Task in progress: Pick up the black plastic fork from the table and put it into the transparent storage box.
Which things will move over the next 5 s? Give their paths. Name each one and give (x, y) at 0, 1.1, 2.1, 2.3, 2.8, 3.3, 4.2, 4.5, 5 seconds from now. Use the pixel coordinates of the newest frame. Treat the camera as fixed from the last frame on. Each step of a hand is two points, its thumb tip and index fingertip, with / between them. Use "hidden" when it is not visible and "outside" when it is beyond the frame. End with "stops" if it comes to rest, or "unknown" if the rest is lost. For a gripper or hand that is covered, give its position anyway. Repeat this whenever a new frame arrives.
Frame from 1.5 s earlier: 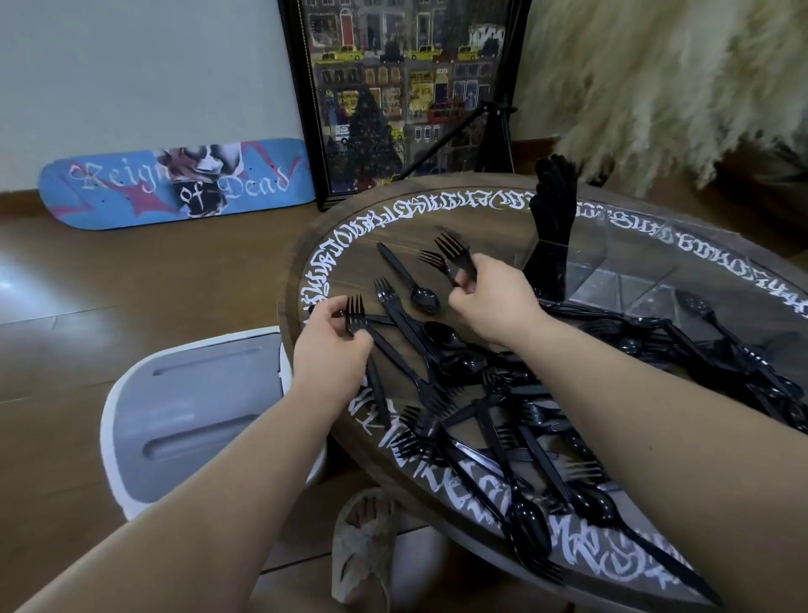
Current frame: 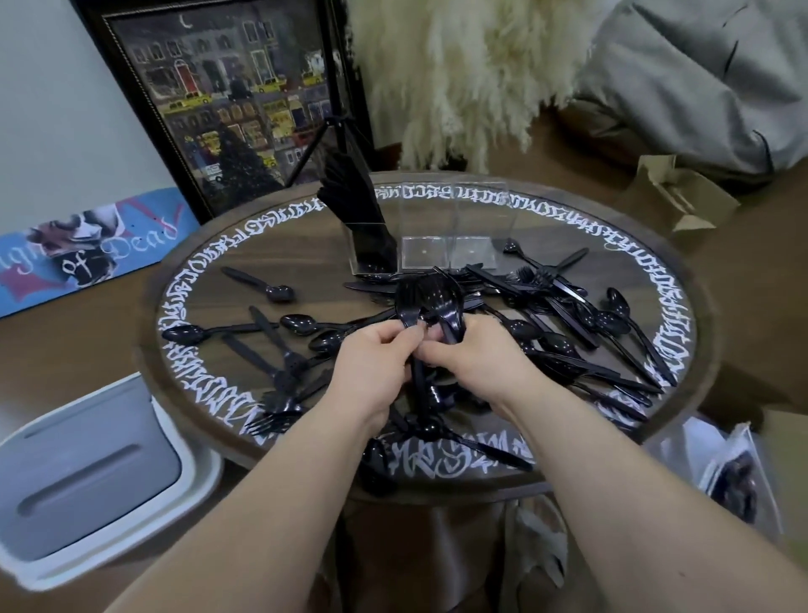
bunch of black plastic forks: (432, 310) (419, 294) (434, 288) (434, 294) (428, 306) (430, 302) (431, 289) (493, 197) (441, 224)
left hand: (421, 330)/(431, 339) (410, 297)/(422, 298) (419, 295)/(423, 322) (423, 297)/(425, 322) (413, 302)/(430, 323) (438, 319)/(438, 331) (406, 306)/(405, 321) (401, 252)/(405, 214) (391, 227)/(411, 204)
right hand: (411, 345)/(427, 350) (420, 300)/(432, 333) (463, 265)/(456, 302) (454, 279)/(451, 299) (441, 289)/(452, 296) (437, 294)/(443, 237) (456, 279)/(443, 265) (531, 184)/(527, 156) (452, 211)/(443, 200)

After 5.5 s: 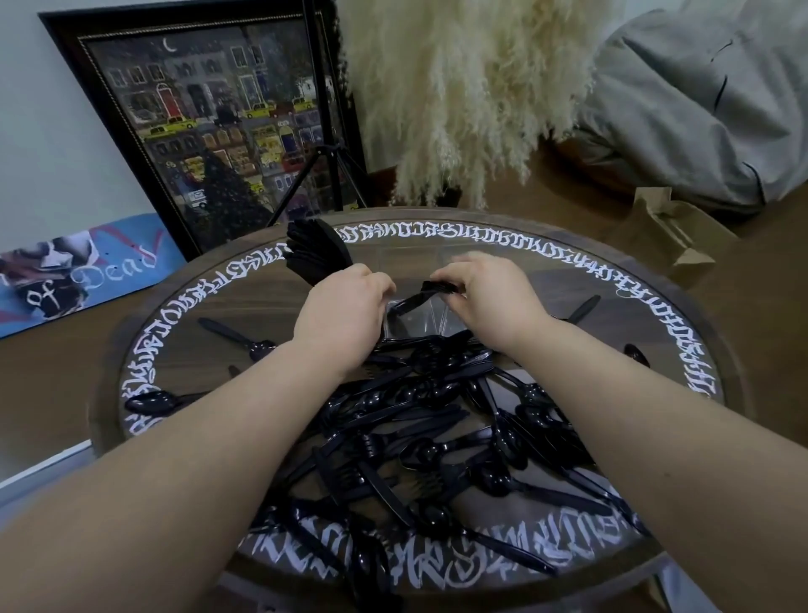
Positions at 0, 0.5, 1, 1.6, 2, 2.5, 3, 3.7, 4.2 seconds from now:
bunch of black plastic forks: hidden hidden hidden hidden (394, 383) (381, 371) (332, 367) (369, 396) (336, 377)
left hand: (384, 286)/(391, 280) (378, 301)/(392, 274) (389, 407)/(381, 359) (379, 406)/(368, 385) (387, 380)/(383, 356) (368, 373)/(371, 363) (317, 366)/(321, 357) (380, 393)/(376, 376) (329, 377)/(332, 374)
right hand: (443, 288)/(424, 274) (463, 299)/(444, 258) (437, 361)/(436, 326) (435, 377)/(438, 356) (455, 383)/(448, 374) (430, 378)/(429, 336) (437, 370)/(436, 352) (423, 383)/(420, 358) (422, 371)/(424, 350)

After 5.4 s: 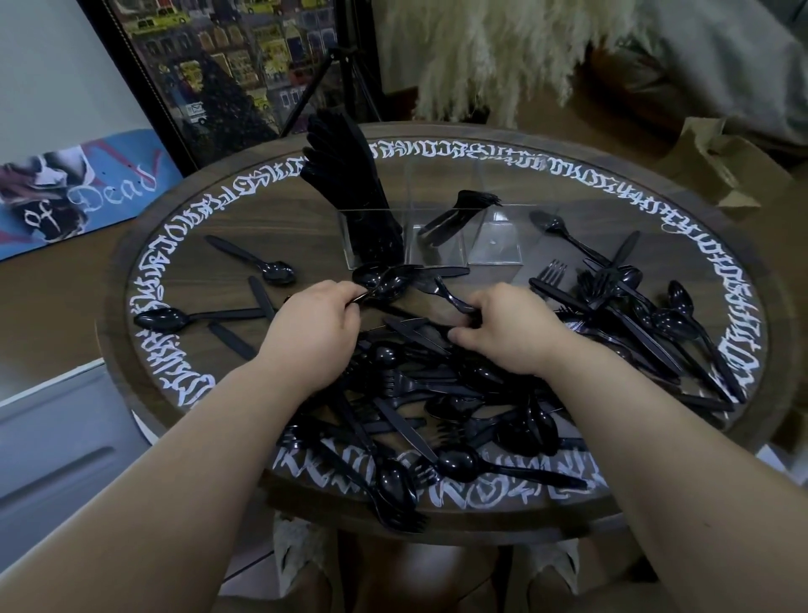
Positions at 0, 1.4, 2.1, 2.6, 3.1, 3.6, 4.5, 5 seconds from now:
bunch of black plastic forks: (372, 292) (392, 305) (312, 301) (339, 285) (407, 286) (399, 275) (419, 294) (393, 270)
left hand: (352, 298)/(365, 286) (393, 314)/(377, 331) (306, 315)/(306, 345) (330, 300)/(323, 330) (401, 303)/(384, 342) (394, 295)/(410, 321) (407, 308)/(433, 334) (390, 293)/(404, 323)
right hand: (446, 329)/(459, 328) (470, 278)/(458, 308) (379, 362)/(379, 349) (443, 277)/(444, 285) (446, 280)/(455, 257) (477, 272)/(481, 272) (472, 270)/(487, 270) (507, 223)/(461, 257)

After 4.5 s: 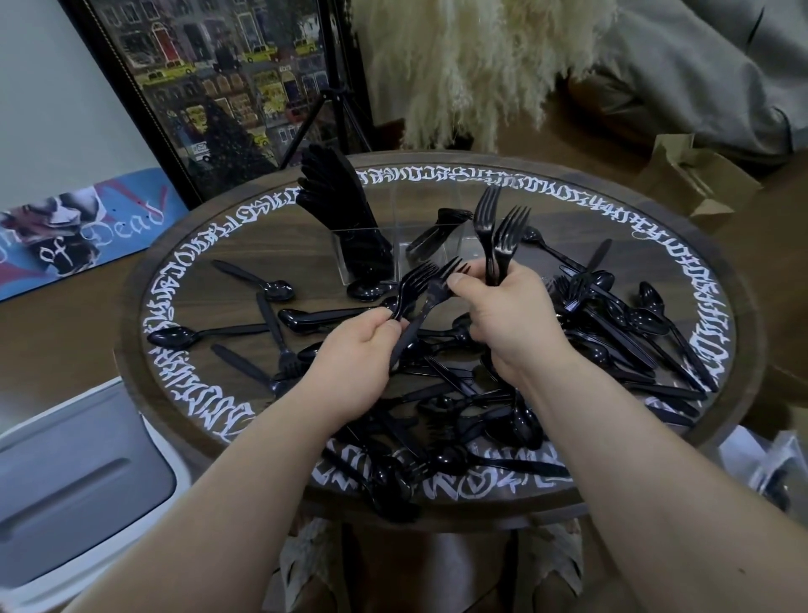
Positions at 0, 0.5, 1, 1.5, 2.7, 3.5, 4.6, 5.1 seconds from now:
bunch of black plastic forks: (404, 301) (380, 281) (385, 288) (424, 306) (401, 284) (410, 302) (427, 298) (474, 170)
left hand: (394, 314)/(419, 336) (378, 301)/(392, 328) (395, 297)/(389, 325) (426, 334)/(413, 339) (383, 297)/(383, 333) (404, 312)/(395, 353) (398, 301)/(397, 334) (378, 261)/(368, 220)
right hand: (451, 278)/(462, 277) (477, 234)/(441, 267) (432, 280)/(418, 297) (423, 292)/(422, 307) (457, 295)/(443, 267) (450, 294)/(442, 279) (452, 287)/(426, 264) (528, 158)/(522, 136)

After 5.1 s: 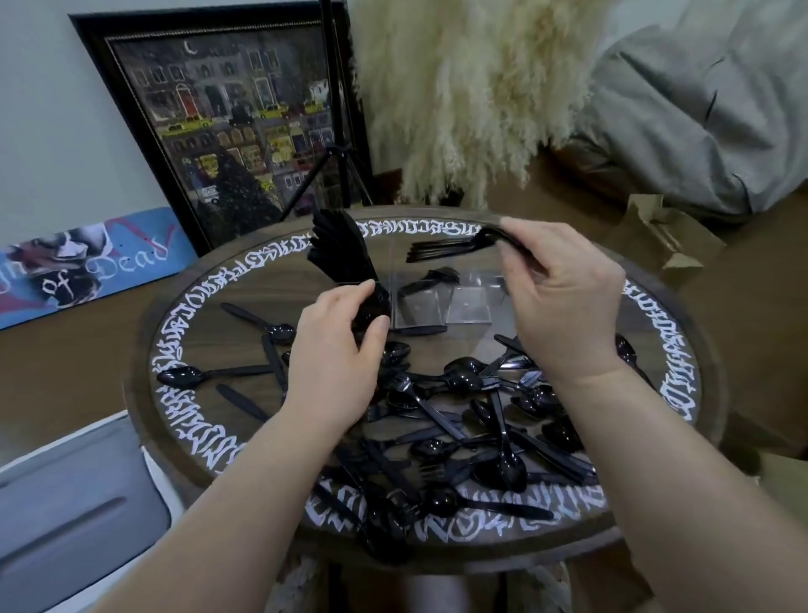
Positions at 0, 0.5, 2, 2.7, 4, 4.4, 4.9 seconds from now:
bunch of black plastic forks: (465, 244) (413, 281) (412, 290) stops
bunch of black plastic forks: hidden hidden hidden hidden (379, 405) (397, 393) (416, 364)
left hand: (380, 315)/(372, 278) (408, 293)/(407, 247) (412, 292)/(410, 257) (317, 424)/(303, 391) (354, 412)/(357, 386) (371, 423)/(382, 406) (389, 376)/(396, 362)
right hand: (509, 238)/(504, 220) (416, 295)/(415, 269) (454, 302)/(446, 265) (399, 379)/(393, 365) (404, 409)/(405, 388) (422, 388)/(427, 383) (424, 364)/(438, 368)

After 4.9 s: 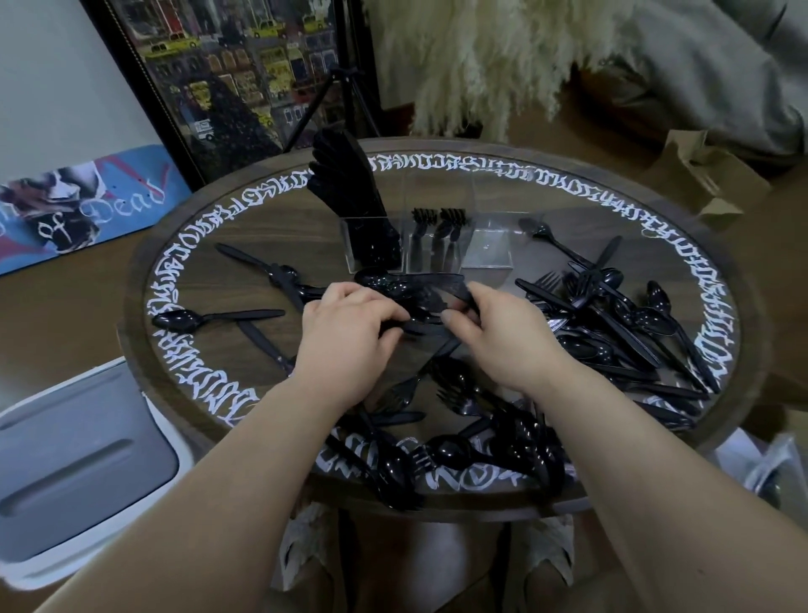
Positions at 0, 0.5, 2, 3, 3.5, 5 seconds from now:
bunch of black plastic forks: (429, 310) (427, 290) (434, 266) (434, 269) (437, 295) (512, 119)
left hand: (400, 322)/(408, 308) (403, 279)/(389, 306) (410, 286)/(424, 303) (412, 293)/(420, 310) (420, 297)/(427, 320) (412, 243)/(399, 192)
right hand: (438, 310)/(453, 314) (453, 295)/(469, 314) (480, 261)/(461, 279) (452, 278)/(470, 265) (459, 273)/(466, 278) (573, 92)/(568, 59)

